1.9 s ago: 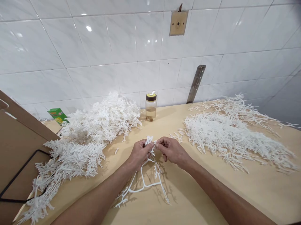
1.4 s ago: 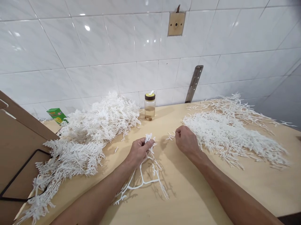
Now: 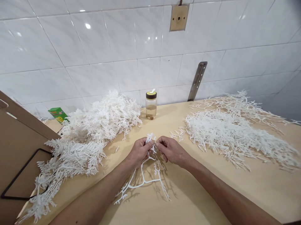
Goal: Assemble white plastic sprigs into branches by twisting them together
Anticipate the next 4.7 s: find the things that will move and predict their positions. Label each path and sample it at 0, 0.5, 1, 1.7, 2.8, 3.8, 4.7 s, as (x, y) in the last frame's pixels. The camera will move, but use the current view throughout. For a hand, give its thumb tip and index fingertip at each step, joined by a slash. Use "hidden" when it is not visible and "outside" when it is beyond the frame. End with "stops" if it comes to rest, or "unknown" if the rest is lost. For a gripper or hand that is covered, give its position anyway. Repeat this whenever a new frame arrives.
right hand: (156, 145)/(158, 148) (161, 144)/(161, 148) (178, 135)/(176, 136) (157, 143)/(157, 147) (158, 146)/(157, 148) (154, 142)/(153, 144) (162, 143)/(162, 144)

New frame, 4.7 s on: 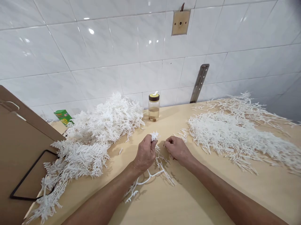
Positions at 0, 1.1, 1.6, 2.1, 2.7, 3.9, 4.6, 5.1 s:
white plastic branch frame: (152, 169) (151, 165) (151, 168) (152, 169) (149, 164) (149, 170) (150, 171) (150, 167)
left hand: (159, 142)/(153, 147) (158, 139)/(154, 139) (157, 136)/(152, 144) (158, 138)/(153, 145) (152, 136)/(150, 141) (163, 143)/(162, 151) (158, 140)/(155, 144) (159, 139)/(156, 145)
right hand: (166, 145)/(166, 146) (157, 143)/(159, 146) (158, 143)/(160, 148) (158, 144)/(162, 151) (168, 136)/(169, 139) (165, 141)/(163, 142) (162, 141)/(165, 144) (166, 137)/(165, 137)

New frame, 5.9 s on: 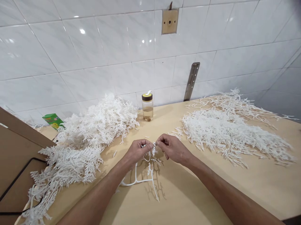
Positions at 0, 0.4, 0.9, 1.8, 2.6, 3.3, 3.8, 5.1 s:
left hand: (155, 146)/(152, 149) (156, 146)/(152, 150) (154, 147)/(150, 151) (153, 143)/(151, 149) (151, 141)/(149, 146) (152, 143)/(150, 149) (153, 144)/(150, 149) (152, 141)/(150, 146)
right hand: (158, 143)/(159, 146) (156, 144)/(157, 149) (157, 143)/(156, 146) (156, 143)/(156, 147) (158, 139)/(157, 142) (154, 147)/(156, 152) (152, 148)/(157, 153) (153, 146)/(154, 150)

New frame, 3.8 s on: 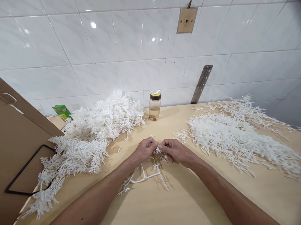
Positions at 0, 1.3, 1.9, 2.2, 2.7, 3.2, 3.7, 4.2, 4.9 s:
left hand: (159, 143)/(155, 147) (158, 139)/(155, 144) (159, 143)/(153, 147) (159, 145)/(154, 149) (158, 143)/(153, 148) (161, 143)/(154, 149) (157, 144)/(154, 149) (153, 136)/(151, 143) (157, 139)/(153, 145)
right hand: (158, 146)/(162, 152) (159, 144)/(159, 148) (159, 144)/(160, 150) (161, 148)/(161, 151) (184, 133)/(184, 135) (160, 146)/(160, 150) (160, 148)/(163, 154) (171, 137)/(174, 140) (158, 145)/(160, 150)

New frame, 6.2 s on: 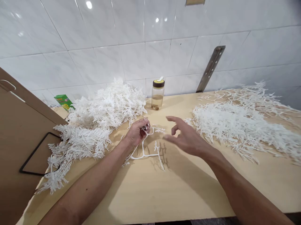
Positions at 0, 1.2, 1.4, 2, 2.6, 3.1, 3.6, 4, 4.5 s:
white plastic branch frame: (148, 146) outside hidden hidden hidden hidden hidden hidden hidden
leafy white plastic branch: hidden hidden hidden hidden hidden hidden hidden (105, 89) (74, 37)
small heap of white sprigs: (188, 122) (188, 122) (188, 122) (188, 122) (188, 122) (207, 132) hidden hidden hidden
left hand: (149, 121)/(147, 126) (152, 121)/(151, 127) (157, 129)/(155, 134) (144, 125)/(147, 125) (139, 147)/(133, 136) (212, 140)/(203, 126) (129, 103)/(121, 92) (103, 90)/(100, 83) (72, 47)/(61, 38)
right hand: (167, 136)/(168, 120) outside (246, 96)/(237, 103) (151, 118)/(151, 119) (180, 112)/(178, 114) (204, 103)/(204, 103) (167, 117)/(165, 116) (169, 121)/(168, 120) (169, 121)/(167, 122)

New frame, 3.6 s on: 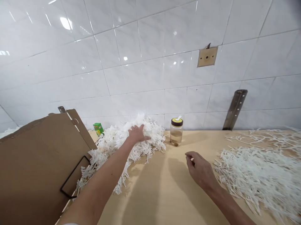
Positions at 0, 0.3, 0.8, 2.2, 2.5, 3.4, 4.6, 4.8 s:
leafy white plastic branch: hidden (132, 124) (121, 97) (201, 150) (196, 155) (203, 162) stops
white plastic foliage cluster: hidden hidden hidden (161, 174) (159, 179) (158, 172) (153, 178) (153, 178)
left hand: (149, 137)/(143, 126) (130, 125)/(129, 120) (118, 102)/(114, 98) (139, 172)/(143, 167) (147, 168)/(150, 161) (182, 187)/(179, 180) (186, 145)/(188, 145) (199, 157)/(195, 155)
right hand: (189, 159)/(186, 157) (192, 163)/(190, 162) (191, 163)/(189, 163) (208, 152)/(210, 156) (203, 155)/(204, 159) (209, 150)/(203, 145) (199, 164)/(202, 168) (200, 165)/(203, 168)

